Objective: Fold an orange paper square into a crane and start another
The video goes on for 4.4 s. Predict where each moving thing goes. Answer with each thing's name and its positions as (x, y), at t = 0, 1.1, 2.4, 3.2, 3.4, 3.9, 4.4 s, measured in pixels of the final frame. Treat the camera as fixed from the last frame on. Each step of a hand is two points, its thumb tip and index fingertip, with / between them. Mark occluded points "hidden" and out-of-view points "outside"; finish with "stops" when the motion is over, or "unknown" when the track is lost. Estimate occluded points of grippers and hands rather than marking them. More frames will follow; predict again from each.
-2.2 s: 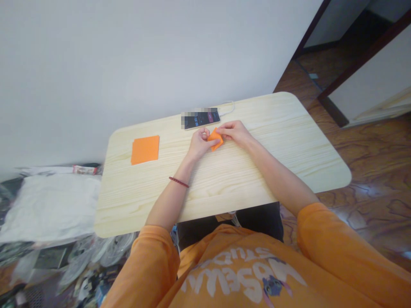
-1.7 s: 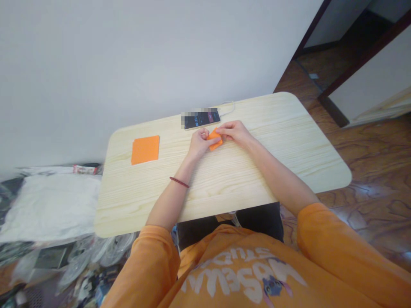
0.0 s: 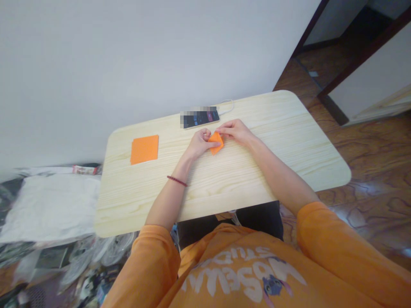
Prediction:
left hand: (223, 145)/(208, 137) (223, 136)/(204, 137) (218, 133)/(202, 136) (219, 135)/(202, 136) (218, 134)/(202, 136) (215, 128)/(201, 132) (212, 127)/(195, 134)

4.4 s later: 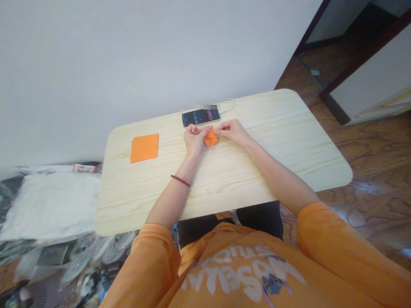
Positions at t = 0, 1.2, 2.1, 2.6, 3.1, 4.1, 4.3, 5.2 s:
partly folded orange origami paper: (211, 138) (209, 139) (205, 130) (209, 129) (208, 130) (209, 134) (211, 132) (211, 123)
left hand: (212, 126)/(195, 133) (210, 127)/(193, 134) (204, 121)/(189, 135) (203, 119)/(199, 123) (214, 128)/(210, 125) (205, 123)/(203, 125) (206, 122)/(203, 124) (212, 126)/(208, 120)
right hand: (212, 132)/(215, 134) (211, 137)/(214, 137) (211, 135)/(213, 133) (213, 130)/(218, 126) (213, 131)/(220, 124) (212, 131)/(215, 132) (214, 129)/(217, 130) (213, 125)/(216, 123)

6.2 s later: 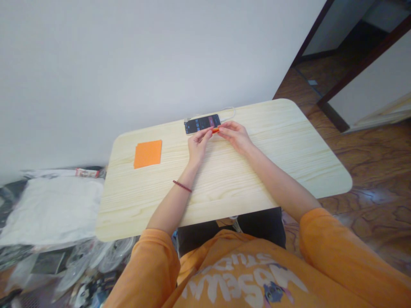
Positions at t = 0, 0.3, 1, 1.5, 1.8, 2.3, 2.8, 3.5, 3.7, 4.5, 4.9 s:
partly folded orange origami paper: (215, 131) (214, 136) (220, 138) (221, 139) (221, 140) (222, 142) (222, 141) (214, 136) stops
left hand: (212, 131)/(213, 128) (212, 132)/(212, 131) (217, 136)/(214, 130) (216, 136)/(217, 135) (217, 137)/(217, 135) (219, 139)/(220, 137) (219, 137)/(218, 138) (214, 134)/(210, 133) (216, 136)/(212, 133) (215, 135)/(211, 132) (215, 135)/(208, 136)

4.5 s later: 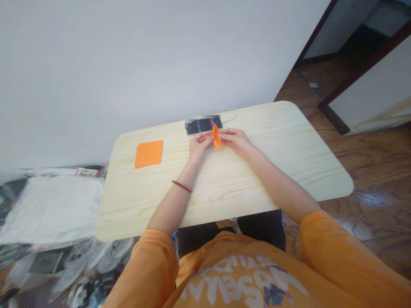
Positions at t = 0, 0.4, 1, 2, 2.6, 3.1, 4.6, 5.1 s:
left hand: (216, 136)/(212, 133) (216, 136)/(209, 137) (216, 137)/(209, 137) (220, 143)/(210, 140) (220, 145)/(211, 141) (220, 147)/(210, 142) (220, 145)/(211, 140) (219, 143)/(208, 140)

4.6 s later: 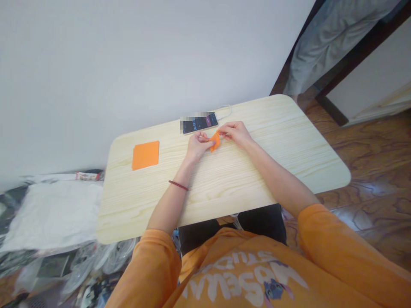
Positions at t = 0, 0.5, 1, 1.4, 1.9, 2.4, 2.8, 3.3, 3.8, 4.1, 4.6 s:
left hand: (216, 143)/(207, 138) (215, 140)/(205, 138) (215, 139)/(204, 139) (213, 135)/(203, 137) (213, 135)/(207, 134) (212, 135)/(207, 134) (212, 135)/(207, 134) (214, 137)/(206, 136) (216, 140)/(201, 140) (217, 142)/(203, 141) (218, 144)/(203, 142)
right hand: (217, 129)/(219, 132) (214, 134)/(217, 134) stops

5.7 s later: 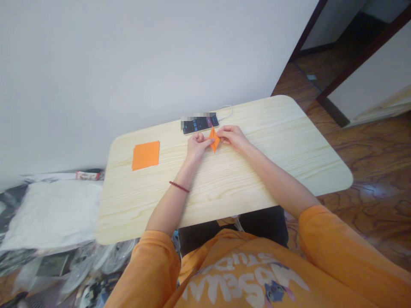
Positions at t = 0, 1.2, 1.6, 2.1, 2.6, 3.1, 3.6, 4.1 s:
partly folded orange origami paper: (215, 140) (210, 135) (208, 134) (205, 132) (202, 131) (200, 130) (204, 133) (213, 136)
left hand: (215, 140)/(201, 141) (210, 135)/(196, 141) (209, 133)/(195, 142) (206, 131)/(192, 142) (203, 130)/(190, 143) (200, 129)/(189, 143) (205, 132)/(195, 136) (213, 137)/(211, 133)
right hand: (215, 134)/(218, 136) (210, 137)/(214, 140) (209, 140)/(213, 142) (208, 143)/(212, 144) (211, 142)/(213, 144) (211, 139)/(212, 141) (214, 135)/(216, 136) (215, 133)/(218, 134)

